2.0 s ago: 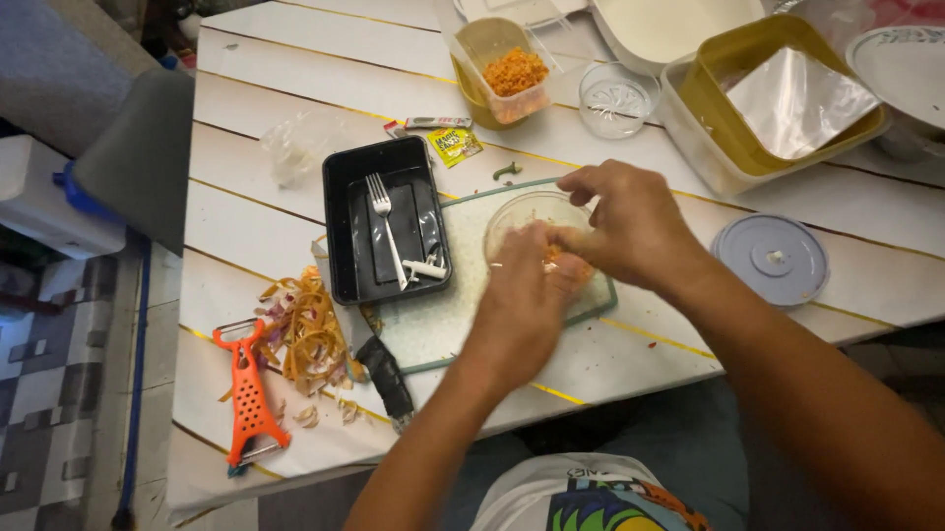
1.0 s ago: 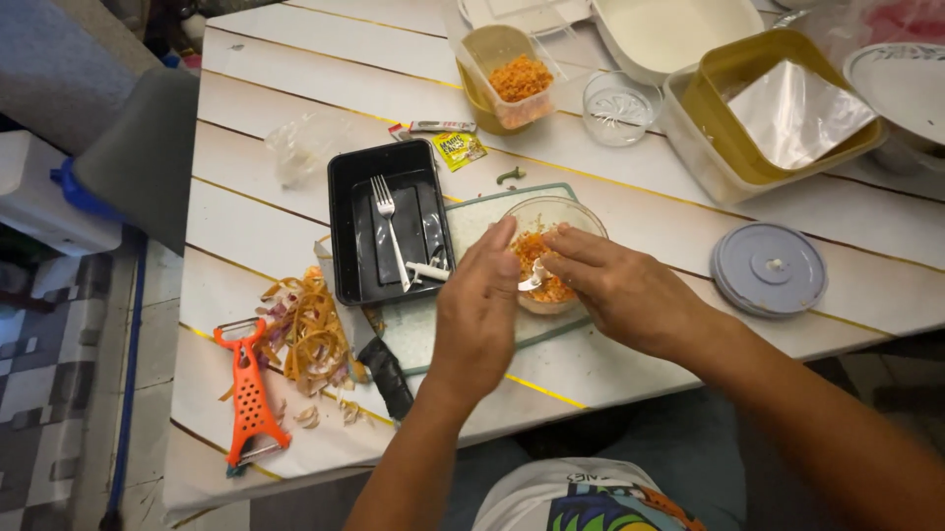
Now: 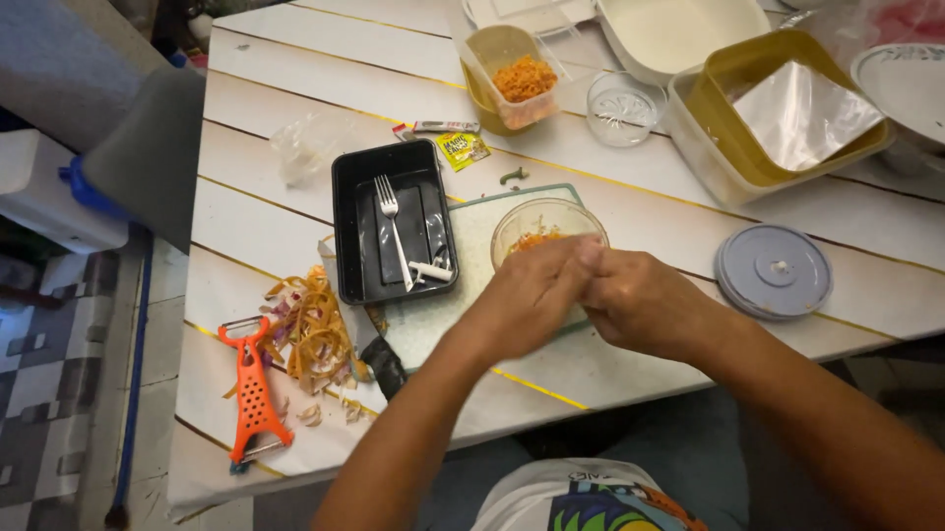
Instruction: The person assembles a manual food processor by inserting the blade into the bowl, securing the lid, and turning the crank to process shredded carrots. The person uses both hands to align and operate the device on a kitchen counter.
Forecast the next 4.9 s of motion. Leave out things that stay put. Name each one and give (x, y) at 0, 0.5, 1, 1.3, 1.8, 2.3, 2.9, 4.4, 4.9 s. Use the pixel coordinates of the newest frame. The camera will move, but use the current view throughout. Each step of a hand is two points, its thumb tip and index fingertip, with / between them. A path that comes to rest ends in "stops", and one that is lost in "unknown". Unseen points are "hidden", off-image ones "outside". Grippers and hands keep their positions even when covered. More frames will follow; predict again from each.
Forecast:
white chopper blade: (431, 270) (431, 270) (431, 270) (431, 270) (428, 275) (430, 275) (432, 267) (554, 266) (551, 282)
left hand: (597, 247)/(609, 255) (542, 244)/(542, 231) (538, 268)/(556, 260) (529, 272)/(539, 255) (401, 271)/(421, 258) (402, 275)/(411, 271) (408, 275)/(411, 266) (532, 285)/(531, 268) (534, 285)/(534, 271)
right hand: (583, 295)/(580, 304) (568, 268)/(570, 262) (577, 263)/(565, 251) (565, 262)/(547, 254) (559, 268)/(549, 263) (565, 282)/(553, 271) (565, 275)/(553, 268) (584, 257)/(581, 231) (569, 266)/(561, 253)

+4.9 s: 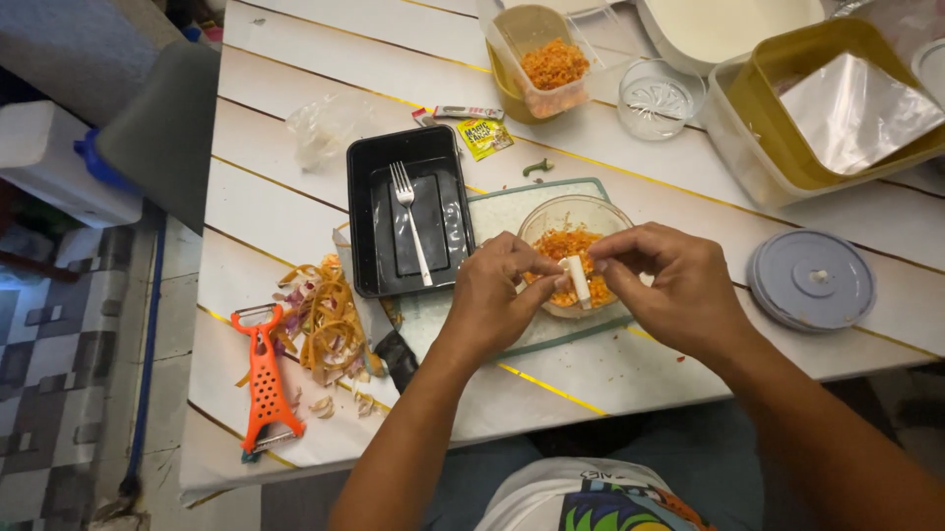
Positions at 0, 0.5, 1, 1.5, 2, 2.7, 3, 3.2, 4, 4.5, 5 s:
white chopper blade: (579, 279) (567, 257) (581, 256) (563, 244) (558, 256) (566, 248) stops
blue-grey pull-cord chopper lid: (811, 280) (811, 280) (811, 280) (811, 280) (811, 280) (811, 280) (811, 280) (811, 280) (808, 264) (625, 346) (470, 324)
left hand: (560, 281)/(562, 267) (537, 269)/(539, 247) (535, 272)/(538, 249) (533, 271)/(535, 248) (534, 273)/(536, 250) (539, 293)/(534, 255) (540, 311)/(525, 263) (544, 337)/(528, 291) (668, 420)/(657, 359) (541, 372)/(610, 333) (407, 348)/(472, 274)
right hand: (601, 263)/(593, 249) (578, 267)/(571, 249) (578, 238)/(569, 225) (574, 222)/(569, 209) (562, 240)/(555, 227) (581, 251)/(578, 227) (727, 242)/(735, 220) (799, 285)/(859, 229) (755, 283)/(847, 216) (596, 435)/(644, 283) (591, 388)/(626, 286)

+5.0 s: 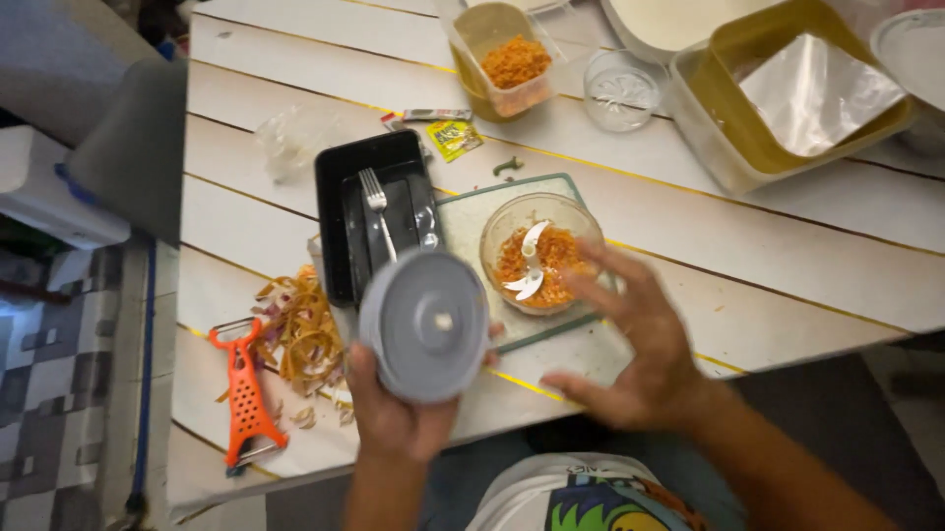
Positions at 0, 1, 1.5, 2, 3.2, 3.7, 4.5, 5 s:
clear chopper bowl with carrots: (540, 254) (544, 244) (536, 235) (535, 228) (559, 244) (592, 268) (570, 287) (556, 299)
blue-grey pull-cord chopper lid: (425, 324) (536, 204) (536, 206) (533, 200) (544, 211) (565, 236) (553, 237) (566, 239)
left hand: (358, 352)/(428, 275) (555, 258)/(546, 156) (552, 259)/(547, 155) (551, 250)/(548, 153) (567, 266)/(540, 161) (591, 313)/(567, 180) (583, 312)/(544, 210) (579, 301)/(539, 201)
right hand: (546, 380)/(570, 278) (541, 304)/(582, 253) (543, 306)/(582, 246) (529, 289)/(575, 233) (545, 287)/(594, 247) (568, 309)/(618, 195) (651, 245)/(614, 215) (614, 272)/(621, 222)

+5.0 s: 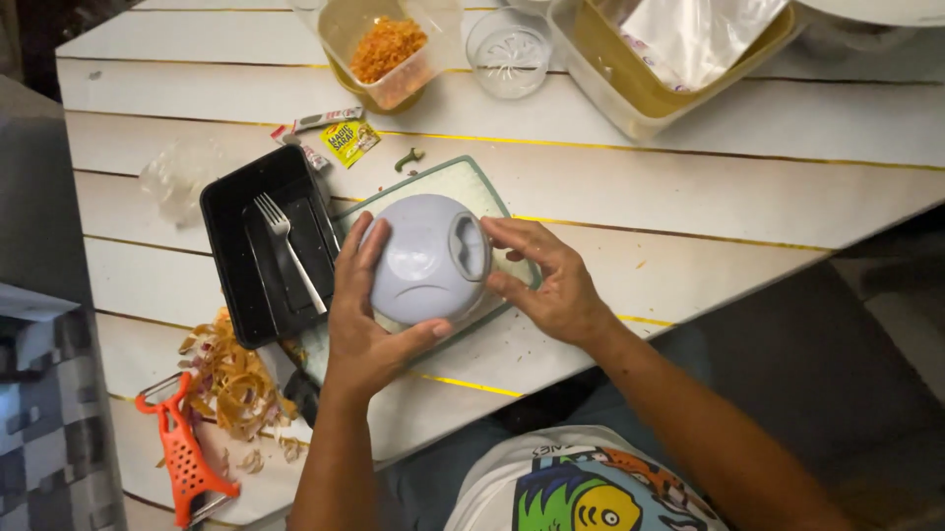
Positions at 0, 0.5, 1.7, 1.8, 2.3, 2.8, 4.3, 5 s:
clear chopper bowl with carrots: (450, 313) (463, 314) (405, 278) (409, 279) (418, 277) (429, 328) hidden hidden
blue-grey pull-cord chopper lid: (427, 260) (433, 259) (435, 258) (441, 258) (448, 261) (450, 283) (390, 257) (402, 237)
left hand: (448, 325)/(383, 228) (466, 342)/(373, 223) (461, 329)/(393, 206) (466, 329)/(401, 202) (453, 328)/(433, 186) (450, 339)/(473, 225) (392, 326)/(357, 203) (462, 284)/(391, 212)
right hand: (489, 281)/(486, 225) (519, 285)/(514, 274) (421, 320)/(393, 206) (432, 328)/(401, 211) (457, 338)/(412, 223) (459, 362)/(415, 243) (383, 339)/(377, 200) (445, 283)/(420, 255)

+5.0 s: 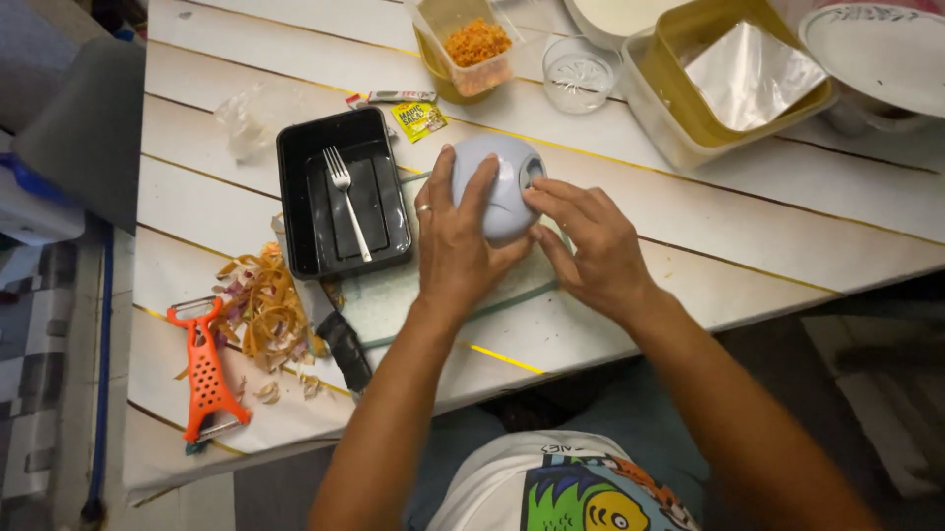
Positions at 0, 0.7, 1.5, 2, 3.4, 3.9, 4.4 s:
blue-grey pull-cord chopper lid: (493, 186) (496, 176) (500, 171) (491, 163) (502, 173) stops
left hand: (533, 241)/(493, 160) (524, 241)/(489, 150) (537, 233)/(486, 149) (523, 208)/(473, 140) (532, 225)/(511, 150) (555, 245)/(512, 157) (535, 229)/(507, 151)
right hand: (531, 227)/(521, 195) (515, 228)/(504, 222) (526, 220)/(520, 207) (500, 211)/(511, 203) (538, 273)/(555, 266) (521, 242)/(548, 239) (731, 458)/(752, 459)

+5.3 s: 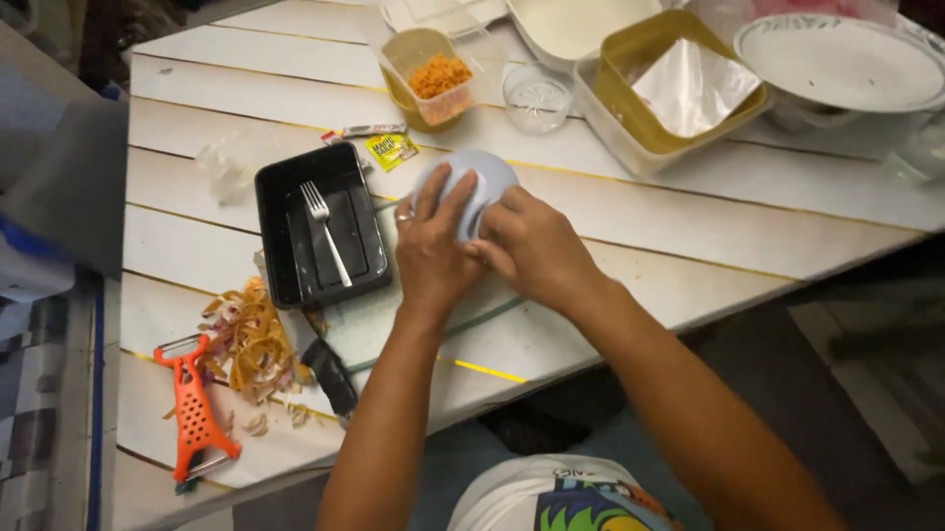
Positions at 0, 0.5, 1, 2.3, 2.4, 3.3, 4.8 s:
left hand: (485, 240)/(472, 179) (503, 249)/(470, 184) (488, 241)/(462, 173) (497, 252)/(466, 182) (507, 251)/(479, 183) (495, 244)/(458, 174) (502, 251)/(474, 181)
right hand: (475, 247)/(493, 242) (517, 301)/(529, 297) (656, 433)/(649, 419) (594, 366)/(623, 368) (492, 266)/(499, 252) (660, 461)/(682, 457) (520, 289)/(534, 286)

